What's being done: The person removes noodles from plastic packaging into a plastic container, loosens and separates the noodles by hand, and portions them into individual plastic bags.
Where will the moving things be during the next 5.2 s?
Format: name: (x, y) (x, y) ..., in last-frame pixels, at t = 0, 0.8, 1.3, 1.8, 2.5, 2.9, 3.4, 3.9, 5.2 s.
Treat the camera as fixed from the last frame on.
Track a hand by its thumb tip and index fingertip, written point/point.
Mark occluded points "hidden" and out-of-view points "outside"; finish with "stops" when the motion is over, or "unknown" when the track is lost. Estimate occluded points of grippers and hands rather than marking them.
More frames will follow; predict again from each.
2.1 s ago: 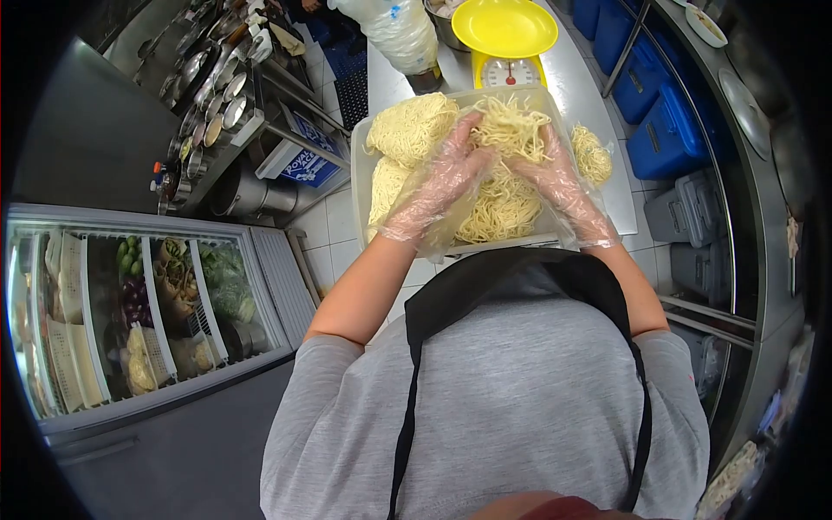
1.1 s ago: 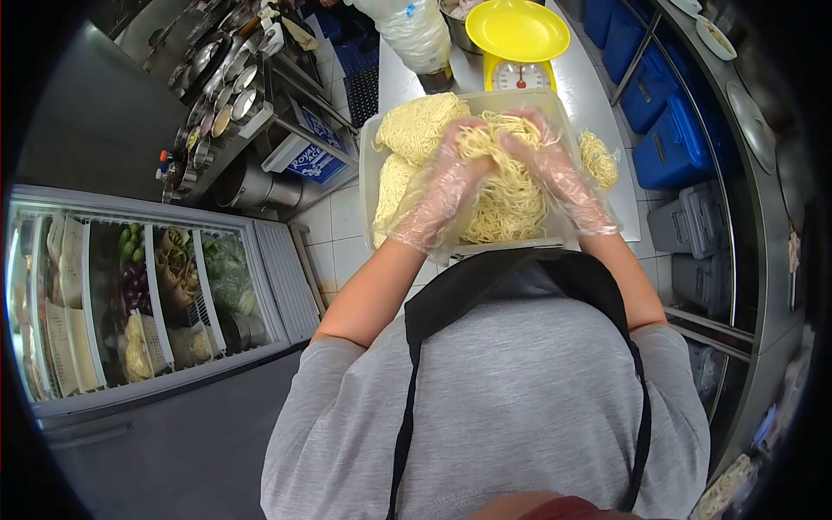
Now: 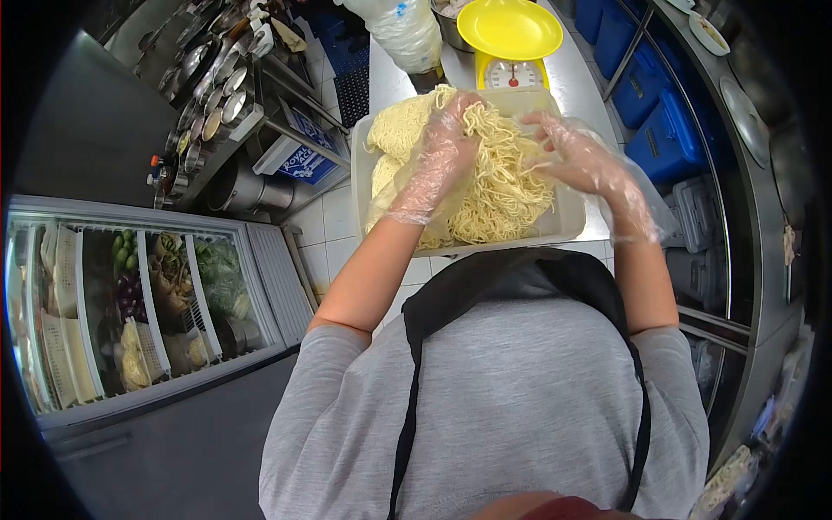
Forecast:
loose yellow noodles: (498, 172) (497, 155) (507, 155) (506, 156) (514, 167) (513, 169) (513, 162) (501, 156) (511, 157)
left hand: (482, 131)/(481, 109) (499, 216)/(469, 184) (515, 199)/(497, 185) (504, 174)/(497, 167) (500, 176)/(490, 167) (507, 158)/(515, 163) (515, 177)/(493, 154) (500, 189)/(463, 146) (511, 227)/(508, 133)
right hand: (537, 166)/(530, 130) (519, 168)/(516, 142) (546, 189)/(537, 159) (525, 200)/(531, 160) (541, 152)/(523, 151) (547, 157)/(528, 152) (540, 172)/(545, 148) (492, 207)/(531, 132) (501, 202)/(511, 125)

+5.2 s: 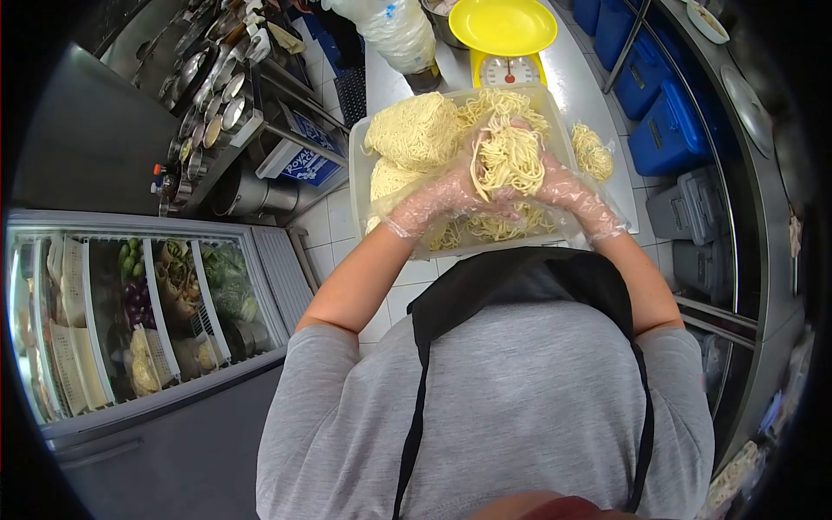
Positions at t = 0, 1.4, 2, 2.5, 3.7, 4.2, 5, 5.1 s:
loose yellow noodles: (507, 156) (509, 149) (507, 149) (496, 150) (515, 149) (490, 167) (506, 163) (505, 161)
left hand: (510, 227)/(504, 132) (508, 160)/(489, 121) (532, 224)/(516, 171) (504, 193)/(484, 157) (504, 169)/(454, 128) (471, 140)/(458, 126) (522, 204)/(504, 156) (524, 201)/(511, 156)
right hand: (498, 202)/(507, 123) (494, 188)/(529, 121) (510, 187)/(520, 151) (488, 207)/(492, 151) (509, 178)/(515, 145) (513, 157)/(524, 140) (538, 157)/(526, 150) (534, 156)/(524, 149)

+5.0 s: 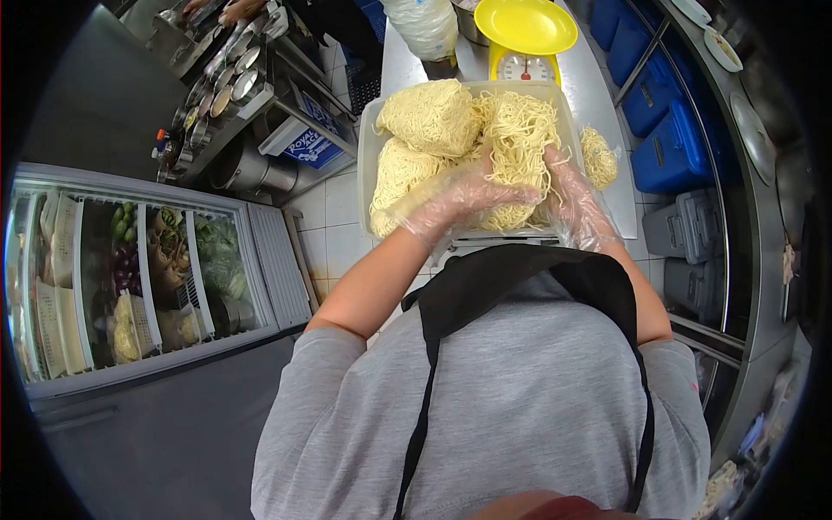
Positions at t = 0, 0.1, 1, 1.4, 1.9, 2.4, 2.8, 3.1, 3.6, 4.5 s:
loose yellow noodles: (519, 151) (517, 149) (518, 137) (518, 142) (515, 143) (515, 154) (508, 154) (512, 150) (512, 148) (502, 158)
left hand: (531, 191)/(515, 145) (533, 189)/(523, 147) (527, 182)/(497, 118) (516, 177)/(497, 129) (503, 176)/(474, 110) (509, 189)/(502, 130) (517, 193)/(493, 112) (521, 187)/(503, 123) (514, 152)/(497, 117) (484, 125)/(472, 82)
right hand: (551, 146)/(538, 141) (548, 145)/(536, 140) (524, 154)/(538, 136) (519, 169)/(535, 126) (529, 148)/(529, 131) (525, 168)/(528, 109) (503, 163)/(504, 136) (492, 154)/(508, 142) (507, 126)/(505, 104) (497, 124)/(496, 101)

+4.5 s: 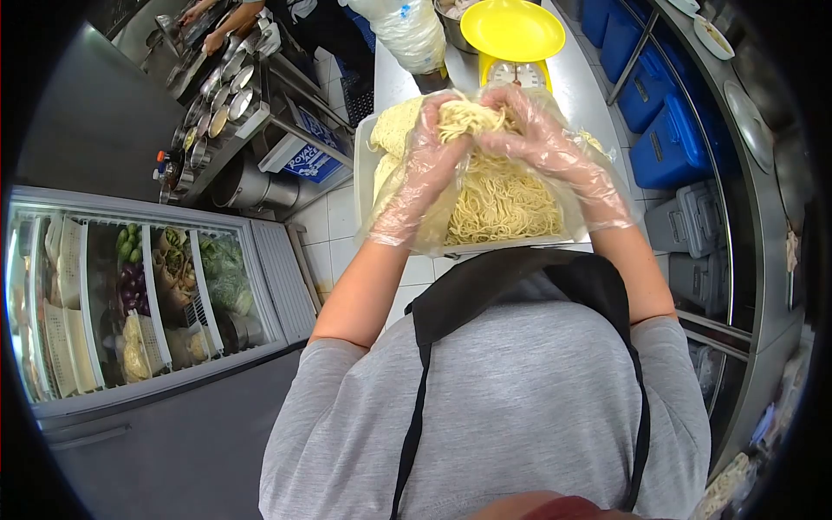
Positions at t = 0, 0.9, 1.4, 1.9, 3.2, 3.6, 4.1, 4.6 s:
loose yellow noodles: (491, 172) (497, 166) (505, 141) (505, 141) (512, 152) (509, 150) (505, 153) (489, 154)
left hand: (473, 138)/(459, 96) (467, 153)/(455, 108) (517, 215)/(485, 139) (504, 172)/(460, 118) (507, 172)/(493, 138) (522, 201)/(480, 125) (505, 181)/(482, 129) (464, 174)/(460, 121)
right hand: (483, 138)/(483, 114) (536, 181)/(542, 140) (504, 199)/(511, 140) (496, 216)/(522, 142) (495, 198)/(536, 137) (503, 163)/(525, 128) (511, 163)/(523, 139) (535, 152)/(537, 110)

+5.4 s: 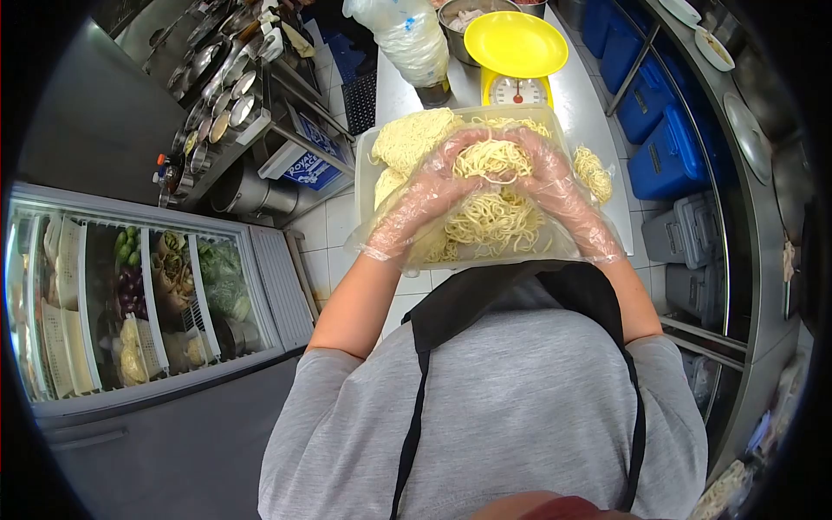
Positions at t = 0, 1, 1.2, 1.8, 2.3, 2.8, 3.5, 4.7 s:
left hand: (491, 181)/(485, 134) (500, 195)/(486, 171) (493, 188)/(477, 153) (473, 207)/(474, 174) (486, 218)/(500, 189) (452, 204)/(460, 160) (491, 200)/(482, 150) (501, 173)/(497, 145)
right hand: (502, 178)/(501, 136) (506, 176)/(511, 162) (507, 176)/(508, 156) (506, 190)/(516, 174) (509, 173)/(492, 145) (527, 177)/(515, 158) (514, 192)/(504, 152) (511, 173)/(511, 151)

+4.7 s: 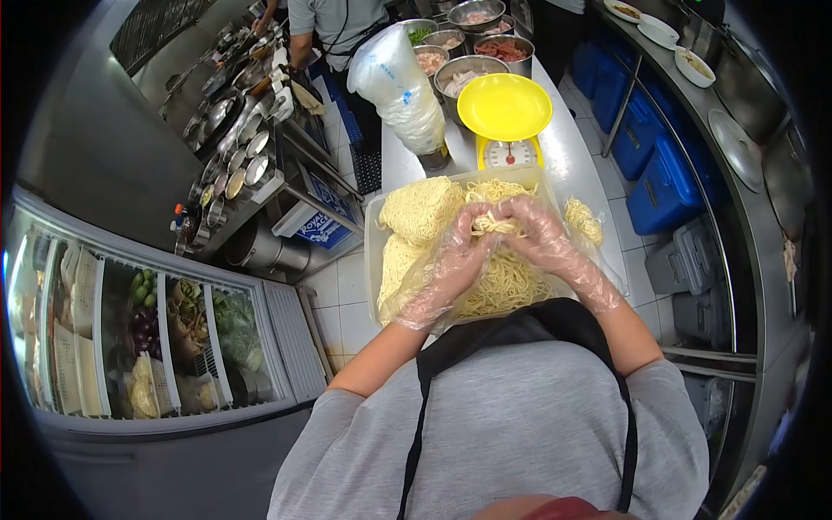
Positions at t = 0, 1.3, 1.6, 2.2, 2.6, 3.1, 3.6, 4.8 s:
left hand: (495, 236)/(490, 211) (477, 274)/(479, 252) (450, 233)/(474, 208) (371, 41)/(469, 44) (411, 97)/(394, 52) (368, 100)/(360, 87) (323, 58)/(339, 76) (503, 277)/(512, 260)
right hand: (503, 236)/(501, 216) (509, 263)/(486, 228) (510, 260)/(496, 210) (497, 264)/(491, 229) (496, 263)/(492, 226) (497, 263)/(493, 228) (497, 263)/(492, 228) (576, 172)/(527, 181)

